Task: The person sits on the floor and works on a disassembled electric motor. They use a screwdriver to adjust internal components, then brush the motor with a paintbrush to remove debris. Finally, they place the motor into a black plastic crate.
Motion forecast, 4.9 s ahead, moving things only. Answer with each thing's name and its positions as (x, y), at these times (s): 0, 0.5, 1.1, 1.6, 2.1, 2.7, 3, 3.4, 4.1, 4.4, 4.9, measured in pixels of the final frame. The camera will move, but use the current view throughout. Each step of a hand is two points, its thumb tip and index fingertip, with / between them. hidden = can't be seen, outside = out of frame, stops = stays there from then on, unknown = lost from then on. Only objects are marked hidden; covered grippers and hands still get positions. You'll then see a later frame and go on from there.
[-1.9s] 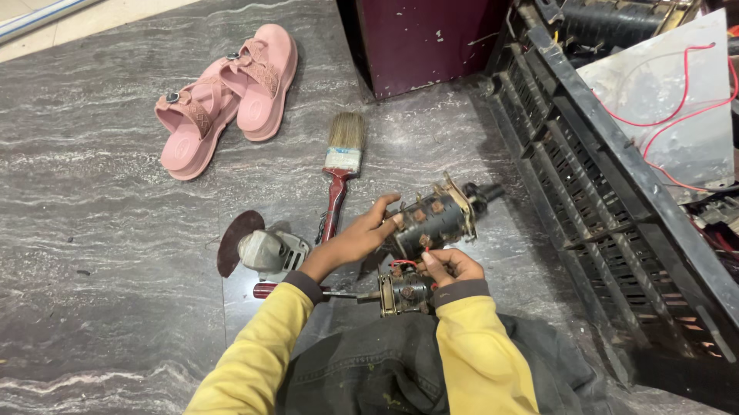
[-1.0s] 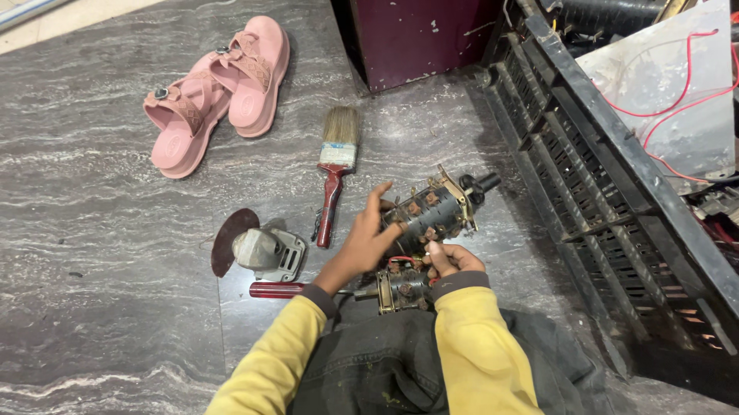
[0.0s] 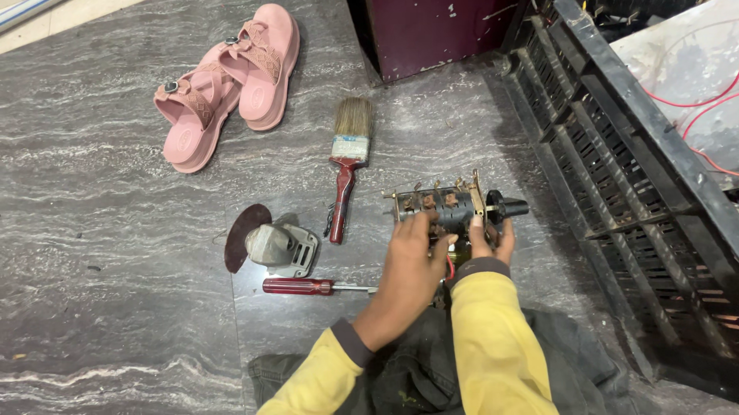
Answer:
short red wire: (450, 267) (449, 262) (447, 255) (444, 266) (443, 270) (441, 247) (441, 243) (444, 246) (445, 258) stops
left hand: (452, 236)/(437, 213) (443, 235)/(428, 199) (433, 232)/(434, 212) (425, 235)/(435, 210) (434, 232)/(434, 206) (433, 229)/(430, 197) (428, 230)/(422, 196) (422, 235)/(441, 208) (422, 241)/(442, 213) (422, 230)/(437, 208) (413, 240)/(435, 206)
right hand: (480, 220)/(509, 217) (478, 221)/(492, 209) (460, 225)/(469, 222) (437, 240)/(466, 223) (434, 248)/(464, 222) (437, 245)/(465, 220) (442, 242)/(464, 217) (444, 242)/(462, 219) (443, 236)/(460, 221) (449, 233)/(460, 222) (442, 234)/(460, 221)

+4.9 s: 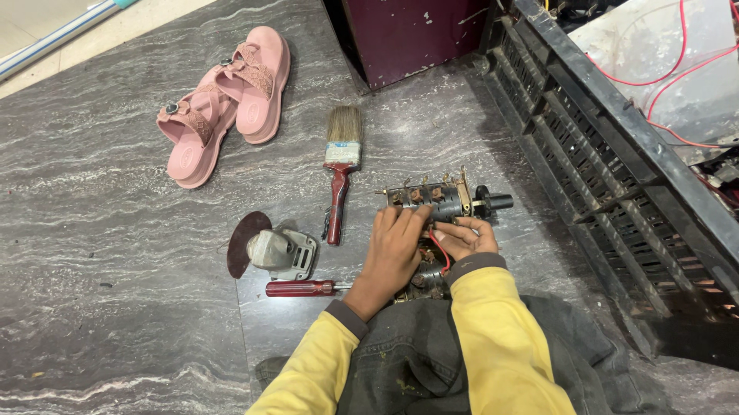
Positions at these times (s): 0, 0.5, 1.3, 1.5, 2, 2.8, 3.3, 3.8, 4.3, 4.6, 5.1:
red-handled screwdriver: (321, 287) (321, 287) (321, 287) (321, 287) (321, 287) (320, 293) (303, 270) (345, 269) (348, 270) (350, 269) (374, 264)
short red wire: (443, 252) (450, 265) (447, 269) (446, 269) (447, 268) (449, 272) (452, 268) hidden hidden hidden hidden
left hand: (411, 240)/(429, 205) (415, 235)/(433, 204) (419, 234)/(434, 210) (416, 241)/(422, 214) (357, 289)/(374, 252) (295, 316)/(310, 271) (295, 295)/(286, 256) (302, 278)/(284, 266) (306, 283)/(293, 277) (321, 292)/(292, 273) (343, 283)/(333, 265)

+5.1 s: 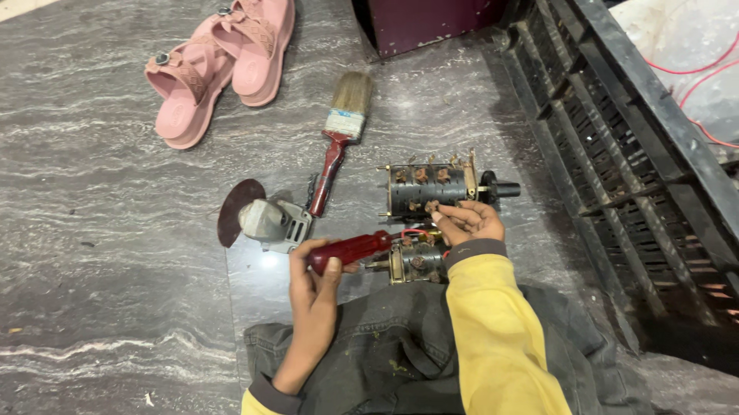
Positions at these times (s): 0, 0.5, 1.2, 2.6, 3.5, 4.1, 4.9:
red-handled screwdriver: (372, 243) (336, 242) (341, 247) (344, 231) (339, 218) (340, 215) (341, 212)
left hand: (336, 259)/(327, 240) (276, 270)/(263, 247) (288, 281)/(274, 258) (281, 260)/(269, 227) (267, 234)/(259, 209) (261, 229)/(261, 202) (263, 223)/(262, 195)

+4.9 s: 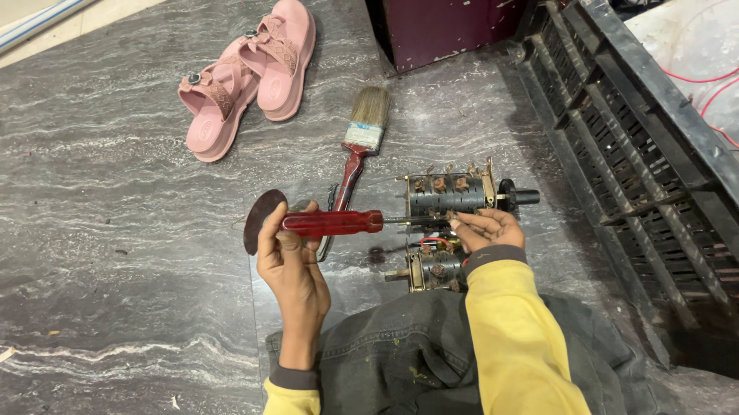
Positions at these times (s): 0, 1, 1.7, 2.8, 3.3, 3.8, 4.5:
right hand: (457, 223)/(480, 212) (455, 223)/(478, 211) (461, 217)/(480, 213) (460, 216)/(476, 216) (459, 208)/(452, 221) stops

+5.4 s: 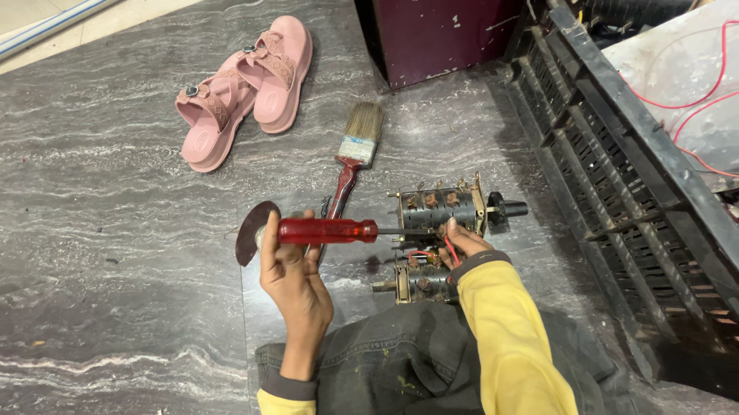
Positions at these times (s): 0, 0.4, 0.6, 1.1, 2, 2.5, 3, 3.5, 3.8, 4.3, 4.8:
red-handled screwdriver: (356, 232) (359, 233) (357, 234) (365, 235) (357, 218) stops
left hand: (287, 248)/(277, 219) (290, 244)/(277, 217) (287, 242)/(278, 217) (296, 251)/(292, 226) (286, 215)/(280, 197) (286, 220)/(288, 197) (283, 217)/(287, 200) (289, 216)/(286, 199) (286, 226)/(287, 204) (290, 221)/(285, 202) (283, 217)/(283, 197)

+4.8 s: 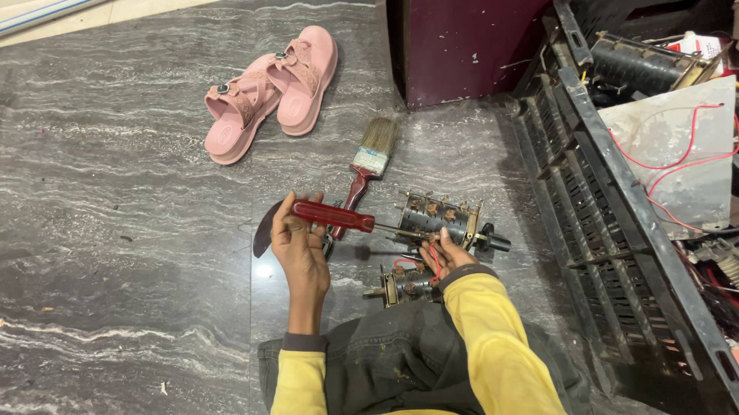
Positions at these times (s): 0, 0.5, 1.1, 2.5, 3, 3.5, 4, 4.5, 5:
left hand: (294, 215)/(294, 196) (290, 218)/(292, 202) (289, 219)/(285, 199) (290, 218)/(293, 204) (329, 230)/(328, 220) (328, 245)/(347, 213) (322, 222)/(357, 208) (320, 238)/(360, 218) (326, 236)/(350, 216)
right hand: (446, 231)/(437, 240) (442, 231)/(434, 237) (438, 230)/(431, 238) (439, 228)/(436, 239) (440, 228)/(435, 239) (443, 227)/(436, 242) (442, 227)/(432, 240) (442, 227)/(433, 238) (429, 233)/(437, 237)

